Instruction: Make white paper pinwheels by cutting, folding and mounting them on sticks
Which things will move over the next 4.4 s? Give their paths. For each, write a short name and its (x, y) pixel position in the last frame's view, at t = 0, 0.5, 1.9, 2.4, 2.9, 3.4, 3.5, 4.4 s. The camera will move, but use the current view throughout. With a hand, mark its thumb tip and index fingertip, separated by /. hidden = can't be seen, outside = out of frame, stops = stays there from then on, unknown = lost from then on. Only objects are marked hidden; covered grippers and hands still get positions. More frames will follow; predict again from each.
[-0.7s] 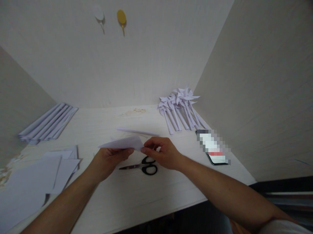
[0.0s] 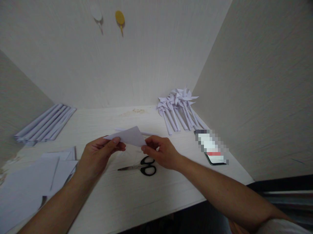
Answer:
creased white paper square: (129, 136) (132, 137) (131, 153) (131, 162) (133, 166) (134, 162) stops
left hand: (122, 140)/(120, 143) (125, 144)/(126, 144) (130, 145)/(130, 153) (132, 151)/(131, 149) (132, 155)/(133, 156) (134, 157)/(133, 154) (133, 156)/(133, 153) (134, 153)/(134, 156)
right hand: (142, 149)/(142, 148) (142, 144)/(144, 143) (138, 154)/(137, 153) (135, 154)/(135, 156) (135, 156)/(137, 156) (135, 154)/(138, 150) (135, 154)/(139, 155) (136, 153)/(141, 160)

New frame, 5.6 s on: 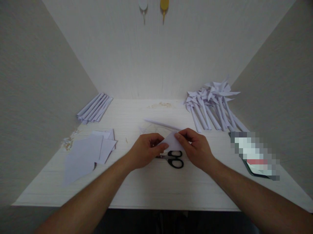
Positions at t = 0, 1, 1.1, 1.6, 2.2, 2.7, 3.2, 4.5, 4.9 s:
creased white paper square: (171, 142) (172, 144) (172, 145) (165, 147) (166, 141) (167, 136) (171, 127) (170, 139) (168, 143)
left hand: (169, 146)/(167, 147) (167, 143)/(163, 146) (164, 139)/(159, 141) (158, 130)/(155, 137) (165, 136)/(158, 145) (166, 137)/(157, 149) (167, 139)/(162, 150) (161, 137)/(161, 136) (165, 140)/(165, 144)
right hand: (176, 135)/(177, 140) (175, 136)/(177, 141) (175, 138)/(178, 143) (173, 146)/(176, 150) (171, 143)/(177, 147) (172, 139)/(177, 145) (176, 133)/(179, 139) (173, 138)/(171, 137) (173, 140)/(172, 141)

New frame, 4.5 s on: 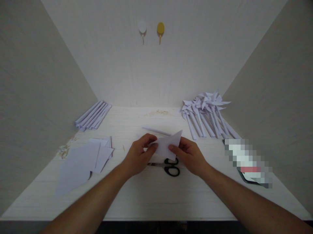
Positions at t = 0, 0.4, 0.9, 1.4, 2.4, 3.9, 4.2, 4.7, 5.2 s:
creased white paper square: (166, 146) (164, 151) (151, 161) (132, 233) outside outside outside outside outside
left hand: (158, 145)/(158, 144) (161, 147)/(161, 152) (156, 156)/(160, 158) (126, 218)/(146, 216) outside outside outside outside outside
right hand: (168, 146)/(167, 144) (169, 148)/(168, 148) (167, 166)/(160, 165) outside outside outside outside outside outside

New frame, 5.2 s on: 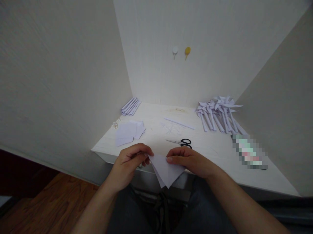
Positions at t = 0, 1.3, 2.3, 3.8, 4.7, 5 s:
creased white paper square: (166, 169) (170, 164) (167, 173) (162, 177) (158, 161) (152, 150)
left hand: (148, 153)/(153, 156) (159, 161)/(161, 158) (161, 156)/(159, 160) (154, 164)/(154, 155) (155, 159)/(155, 162) (148, 151)/(148, 155)
right hand: (166, 161)/(168, 165) (169, 157)/(170, 155) (165, 164)/(165, 169) (175, 170)/(177, 175) (176, 150)/(175, 153) (186, 148)/(184, 145)

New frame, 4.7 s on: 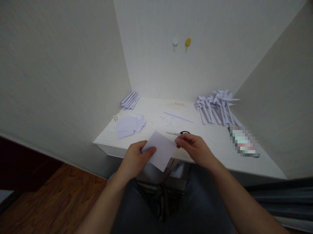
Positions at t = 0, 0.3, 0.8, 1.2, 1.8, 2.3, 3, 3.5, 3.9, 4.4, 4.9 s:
black-handled scissors: (179, 134) (180, 134) (180, 137) (182, 140) (187, 142) (183, 153) (180, 153) (180, 152) (181, 153) stops
creased white paper square: (159, 150) (154, 139) (152, 129) (149, 132) (151, 114) (154, 104) (159, 106) (160, 109) (160, 110) (161, 112) (161, 115)
left hand: (157, 148)/(157, 151) (151, 140)/(151, 144) (148, 130)/(145, 137) (146, 134)/(145, 136) (147, 117)/(145, 119) (150, 107)/(148, 109) (153, 110)/(152, 112) (154, 112)/(153, 115) (155, 113)/(154, 116) (156, 113)/(155, 116) (157, 115)/(156, 119)
right hand: (177, 140)/(176, 143) (186, 139)/(184, 137) (188, 138)/(188, 137) (190, 144)/(191, 143) (180, 155)/(181, 150) (172, 173)/(177, 169) (169, 172)/(180, 169) (169, 171)/(180, 168) (170, 171)/(184, 169) (172, 168)/(189, 169) (170, 174)/(182, 172)

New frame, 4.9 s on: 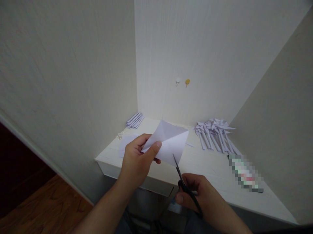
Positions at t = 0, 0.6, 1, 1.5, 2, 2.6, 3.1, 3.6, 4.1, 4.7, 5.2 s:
black-handled scissors: (181, 179) (179, 176) (179, 177) (179, 176) (183, 184) (199, 150) (193, 152) (176, 181) stops
creased white paper square: (166, 141) (169, 148) (168, 150) (166, 149) (157, 146) (175, 146) (170, 142) (164, 138) (167, 140) stops
left hand: (163, 142)/(161, 144) (166, 147)/(164, 150) (165, 148)/(163, 151) (165, 149)/(162, 151) (154, 146)/(152, 146) (167, 147)/(161, 137) (164, 150)/(162, 166) (157, 147)/(155, 166) (160, 150)/(158, 167) (163, 152)/(159, 168) (165, 155)/(163, 172)
right hand: (171, 198)/(181, 199) (167, 193)/(180, 196) (167, 193)/(177, 196) (169, 193)/(183, 194) (176, 201)/(181, 200) (181, 155)/(184, 159) (179, 160)/(183, 165) (166, 200)/(171, 200) (164, 198)/(172, 199) (166, 200)/(175, 201) (167, 200)/(176, 203)

